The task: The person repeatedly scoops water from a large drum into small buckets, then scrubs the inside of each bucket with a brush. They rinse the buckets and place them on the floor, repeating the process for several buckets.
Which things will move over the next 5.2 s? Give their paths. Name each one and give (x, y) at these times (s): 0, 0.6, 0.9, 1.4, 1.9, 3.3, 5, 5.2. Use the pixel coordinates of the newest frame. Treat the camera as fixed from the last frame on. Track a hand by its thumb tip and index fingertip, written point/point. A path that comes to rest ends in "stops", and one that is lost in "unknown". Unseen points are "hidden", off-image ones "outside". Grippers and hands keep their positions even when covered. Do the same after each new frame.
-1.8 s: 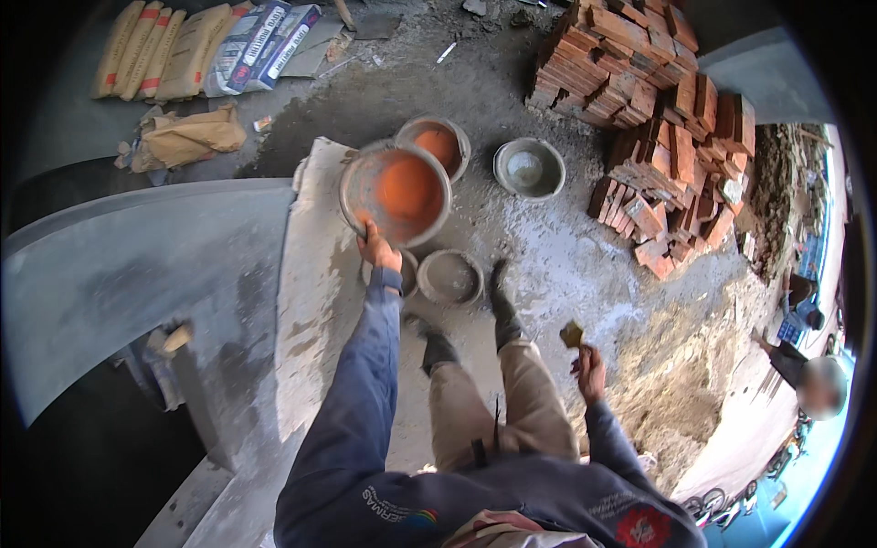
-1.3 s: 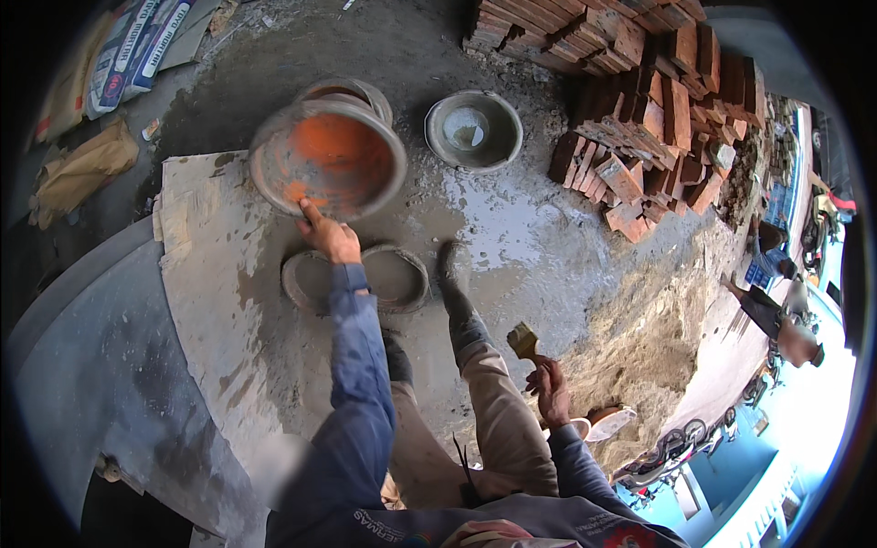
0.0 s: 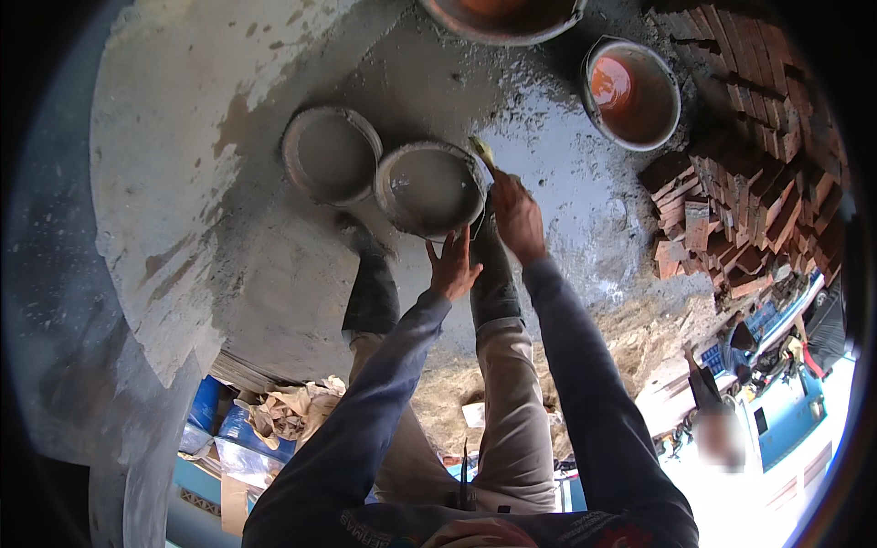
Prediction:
paintbrush with red-tipped handle: (488, 162) (485, 218) (470, 238) (471, 156) (411, 172) (434, 240) (449, 191) (453, 211)
left hand: (478, 255)/(468, 232) (437, 211)/(437, 223) (428, 203)/(428, 214) (465, 244)/(459, 245) (462, 249)/(457, 249) (401, 210)/(417, 220) (412, 224)/(425, 220) (422, 228)/(432, 217)
right hand: (494, 202)/(493, 179) (482, 244)/(484, 218) (469, 257)/(472, 238) (460, 171)/(469, 168) (412, 187)/(416, 180) (442, 252)/(444, 244) (442, 205)/(441, 195) (447, 229)/(448, 224)

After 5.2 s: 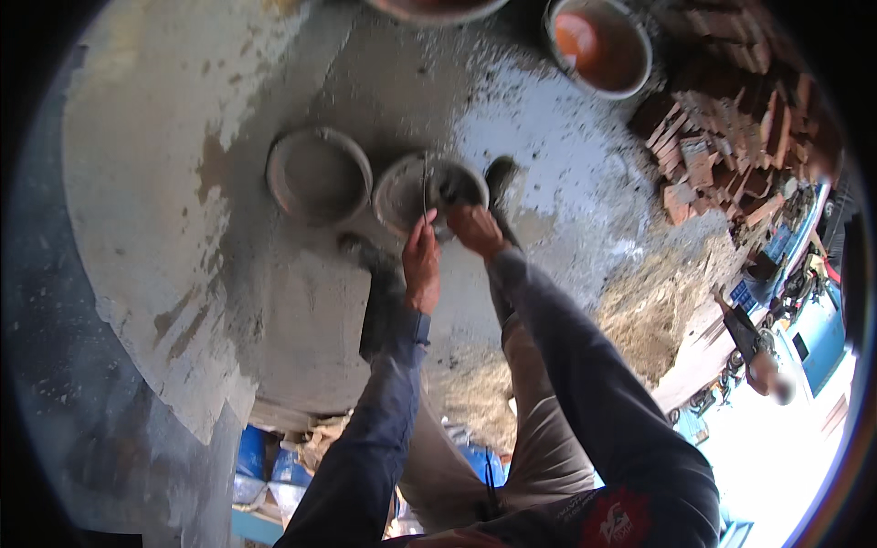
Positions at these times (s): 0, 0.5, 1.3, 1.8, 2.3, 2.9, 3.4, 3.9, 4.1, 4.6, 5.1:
cement-coated bucket with wire handle: (429, 196) (524, 243) hidden hidden hidden hidden hidden hidden hidden hidden hidden
paintbrush with red-tipped handle: (454, 200) (643, 244) hidden hidden hidden hidden hidden hidden hidden hidden hidden
left hand: (426, 222)/(434, 209) (533, 248)/(521, 223) unknown
right hand: (453, 219)/(452, 214) (644, 275)/(638, 247) unknown

